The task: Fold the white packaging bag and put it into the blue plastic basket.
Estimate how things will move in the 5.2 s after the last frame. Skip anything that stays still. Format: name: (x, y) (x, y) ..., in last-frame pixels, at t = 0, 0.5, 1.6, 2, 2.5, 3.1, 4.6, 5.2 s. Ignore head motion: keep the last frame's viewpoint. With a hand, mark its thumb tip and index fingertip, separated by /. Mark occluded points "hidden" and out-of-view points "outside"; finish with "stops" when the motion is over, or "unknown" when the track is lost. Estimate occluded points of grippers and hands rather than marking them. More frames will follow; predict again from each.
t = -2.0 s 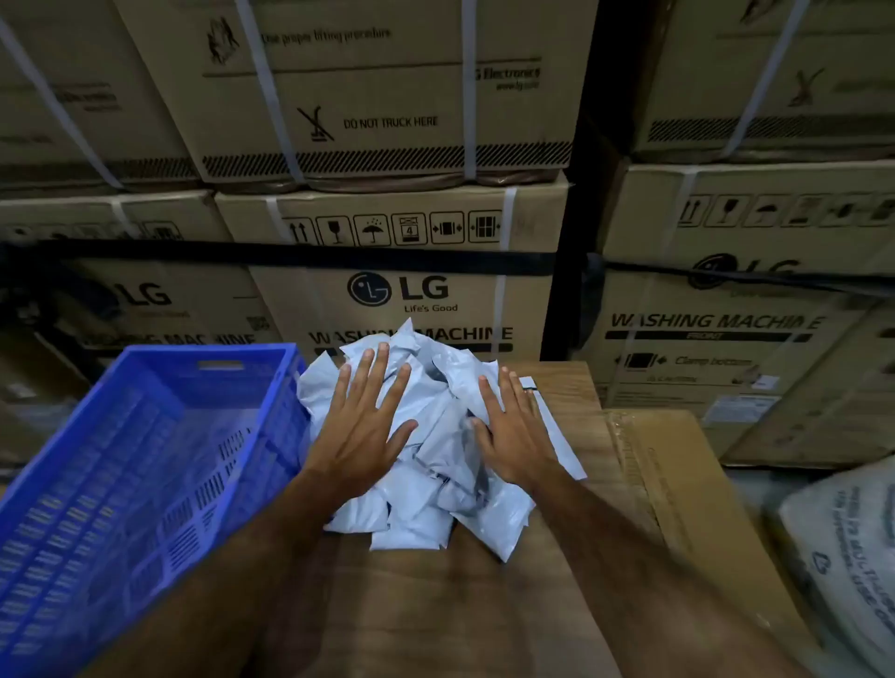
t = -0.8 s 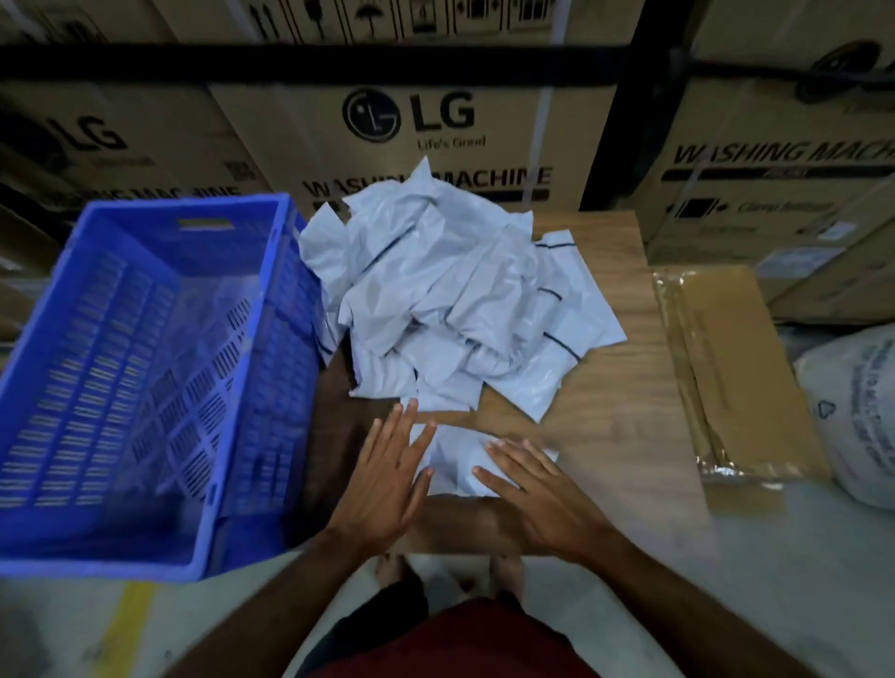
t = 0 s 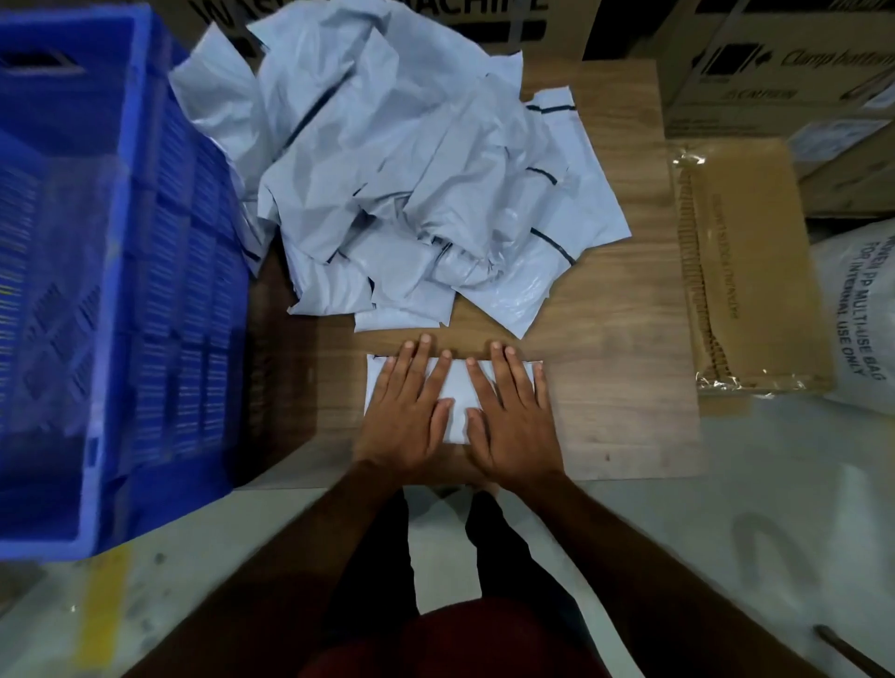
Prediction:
white packaging bag: (456, 398) (455, 397) (447, 397) (455, 399) (456, 406) (449, 401) (451, 405) (421, 368)
left hand: (443, 398)/(439, 352) (446, 395)/(441, 350) (428, 399)/(417, 351) (445, 435)/(444, 374) (385, 441)/(433, 382) (429, 409)/(424, 364) (419, 405)/(398, 360) (361, 399)/(347, 333)
right hand: (476, 406)/(480, 356) (475, 402)/(478, 355) (463, 398)/(464, 351) (477, 438)/(486, 375) (486, 429)/(484, 372) (458, 410)/(456, 359) (455, 444)/(435, 378) (443, 404)/(407, 357)

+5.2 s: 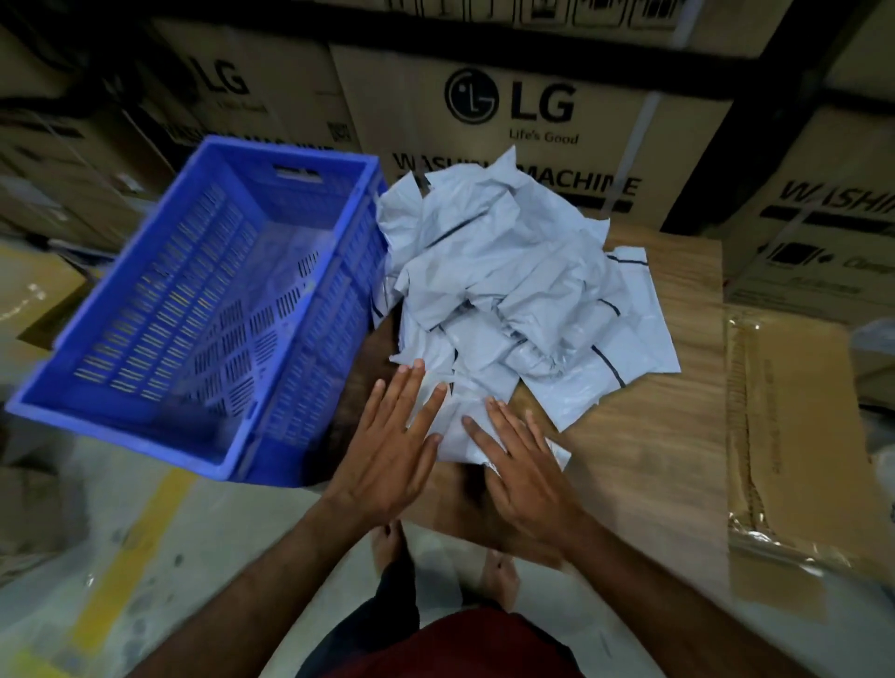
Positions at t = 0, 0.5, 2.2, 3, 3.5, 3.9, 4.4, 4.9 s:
white packaging bag: (478, 428) (408, 318) (179, 355) stops
white packaging bag: (552, 301) (552, 301) (552, 301) (552, 301) (556, 270) (569, 272) (499, 427) (488, 463)
left hand: (433, 430)/(438, 380) (313, 340)/(317, 286) (116, 287)/(136, 249) (313, 299)/(339, 245) (453, 308)/(486, 272) (479, 300)/(513, 260) (444, 399)/(471, 352) (477, 454)/(480, 421)
right hand: (490, 460)/(472, 413) (407, 358)/(406, 299) (130, 338)/(188, 317) (410, 328)/(451, 293) (518, 272)/(580, 260) (552, 293)/(576, 258) (509, 453)/(478, 421) (504, 468)/(510, 428)

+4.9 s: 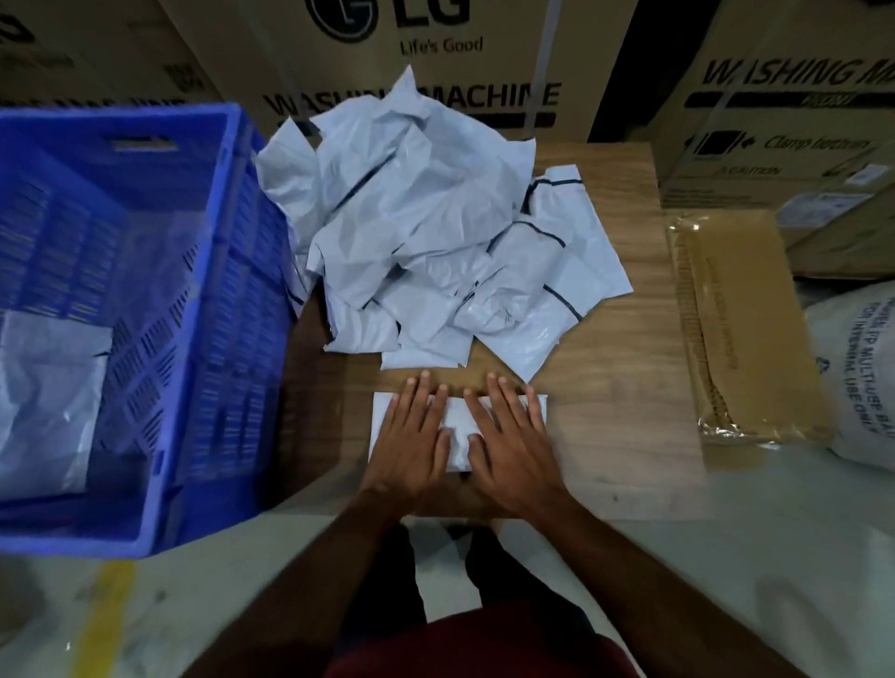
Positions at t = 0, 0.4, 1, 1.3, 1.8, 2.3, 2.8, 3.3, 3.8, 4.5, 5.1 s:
white packaging bag: (459, 431) (459, 434) (453, 437) (456, 435) (457, 436) (471, 425) (458, 434) (458, 424) (468, 425) (457, 427) (433, 384)
left hand: (445, 428)/(441, 390) (445, 432)/(437, 390) (484, 440)/(486, 396) (435, 434)/(425, 388) (450, 474)/(441, 407) (408, 453)/(456, 398) (407, 426)/(414, 377) (434, 436)/(433, 394) (473, 439)/(468, 394) (430, 427)/(419, 386) (385, 404)/(380, 344)
right hand: (476, 435)/(474, 392) (474, 438)/(476, 391) (516, 438)/(521, 395) (471, 437)/(473, 393) (474, 444)/(480, 395) (497, 450)/(489, 394) (512, 441)/(489, 379) (463, 442)/(456, 394) (504, 439)/(506, 394) (462, 467)/(452, 405) (468, 427)/(438, 380)

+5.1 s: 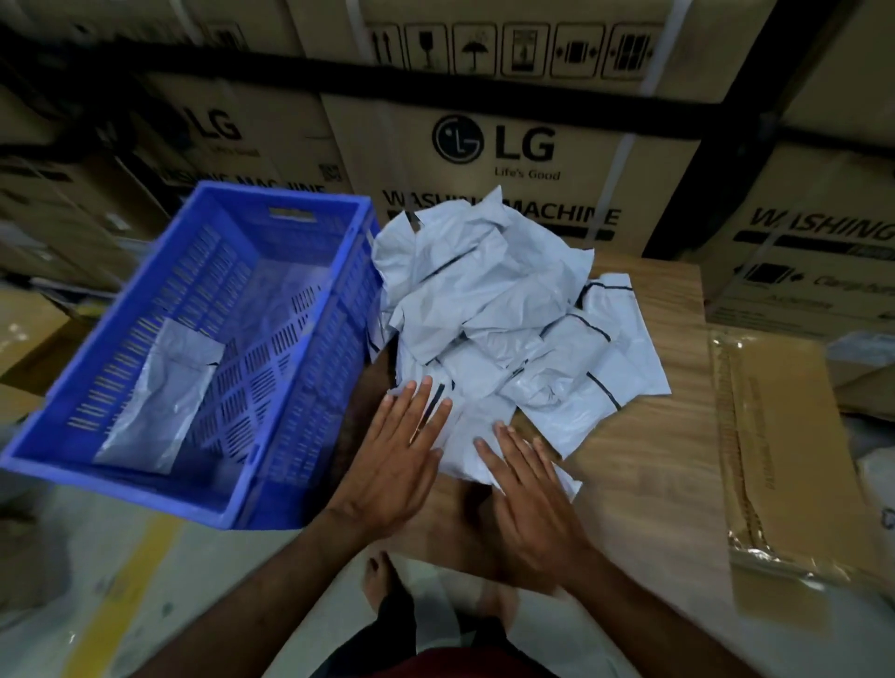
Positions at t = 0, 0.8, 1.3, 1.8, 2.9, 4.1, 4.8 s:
white packaging bag: (478, 438) (303, 285) (184, 368) (177, 382) (180, 397) stops
white packaging bag: (517, 310) (517, 310) (517, 310) (517, 310) (517, 310) (480, 351) (462, 480)
left hand: (436, 446)/(442, 394) (197, 338)/(208, 292) (123, 339)/(140, 301) (113, 339)/(127, 292) (338, 360)/(369, 306) (404, 371)/(425, 322) (446, 471)/(446, 436)
right hand: (501, 485)/(482, 436) (306, 342)/(315, 283) (164, 376)/(202, 346) (137, 386)/(184, 362) (426, 375)/(464, 338) (495, 440)/(473, 381) (469, 509)/(481, 456)

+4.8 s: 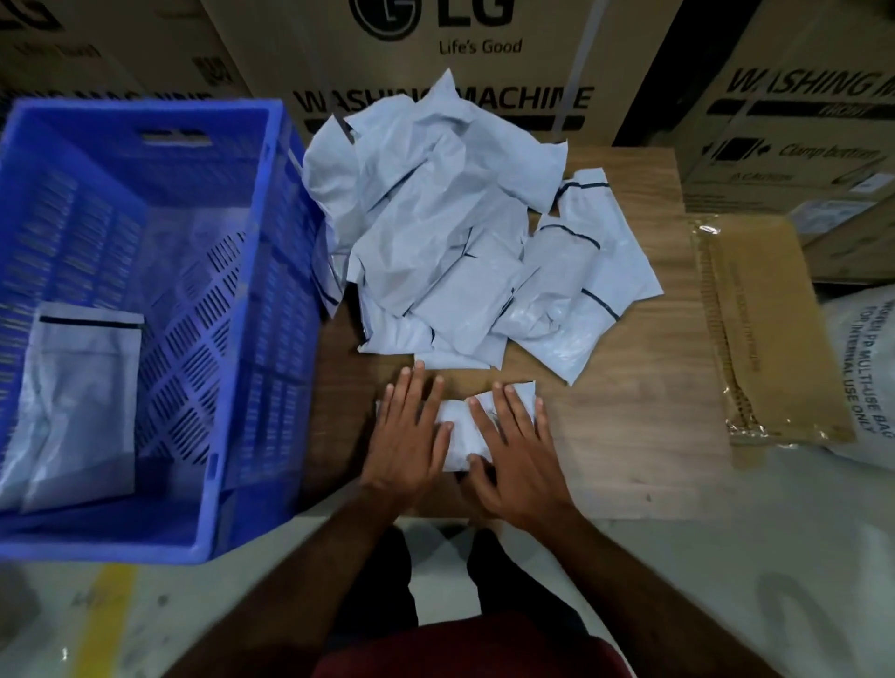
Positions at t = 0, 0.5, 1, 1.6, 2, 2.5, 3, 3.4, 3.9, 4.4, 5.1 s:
white packaging bag: (461, 426) (460, 437) (454, 442) (467, 439) (469, 441) (473, 426) (468, 421) (468, 422) (470, 429) (468, 429) (447, 359)
left hand: (444, 423)/(435, 383) (447, 434)/(435, 389) (493, 440)/(493, 396) (438, 437)/(431, 395) (452, 483)/(449, 419) (407, 446)/(457, 390) (421, 426)/(417, 391) (430, 424)/(429, 383) (472, 433)/(468, 389) (438, 439)/(431, 390) (388, 382)/(375, 319)
right hand: (476, 456)/(479, 399) (471, 467)/(479, 409) (517, 432)/(517, 389) (463, 443)/(460, 396) (480, 459)/(482, 404) (507, 444)/(490, 391) (473, 444)/(464, 398) (455, 438)/(450, 390) (506, 433)/(505, 385) (478, 477)/(442, 417) (475, 397)/(446, 348)

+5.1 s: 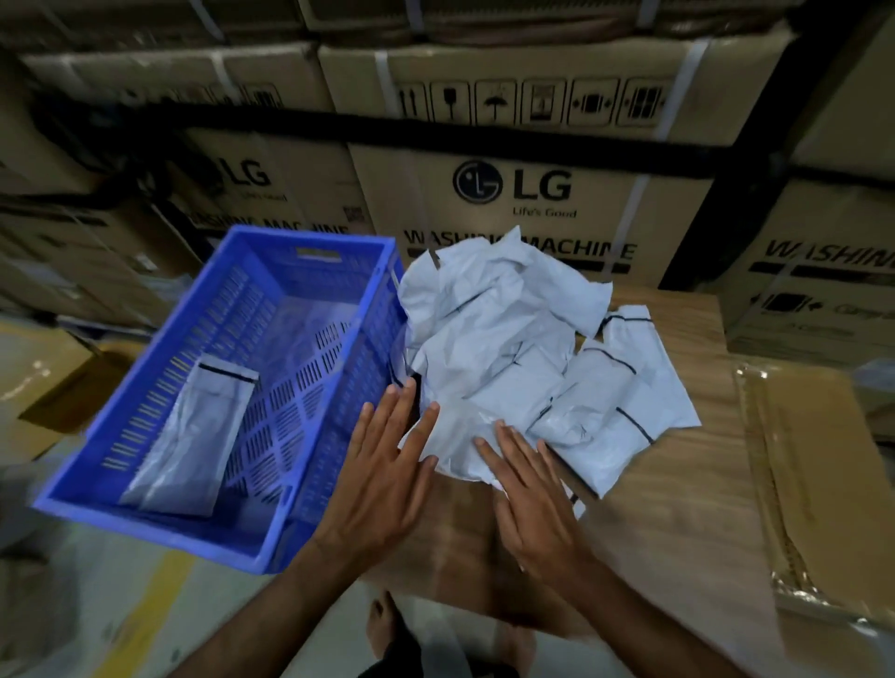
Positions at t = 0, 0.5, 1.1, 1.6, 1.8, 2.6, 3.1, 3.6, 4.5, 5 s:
white packaging bag: (482, 447) (395, 347) (214, 373) (214, 418) (215, 422) stops
white packaging bag: (585, 394) (585, 394) (585, 394) (585, 394) (585, 394) (585, 394) (592, 384) (592, 382) (492, 518) (499, 527)
left hand: (430, 452)/(429, 402) (325, 380)/(329, 329) (159, 372)/(177, 346) (155, 389)/(175, 344) (153, 387)/(177, 344) (317, 398)/(342, 346) (479, 421)/(500, 383) (500, 415)/(520, 375) (452, 530)/(460, 494) (483, 524)/(484, 482)
right hand: (501, 485)/(482, 436) (407, 394)/(403, 335) (204, 395)/(225, 349) (184, 434)/(226, 404) (174, 438)/(219, 412) (394, 412)/(430, 371) (549, 404)/(594, 380) (562, 400)/(596, 366) (518, 550)/(517, 490) (515, 545)/(520, 490)

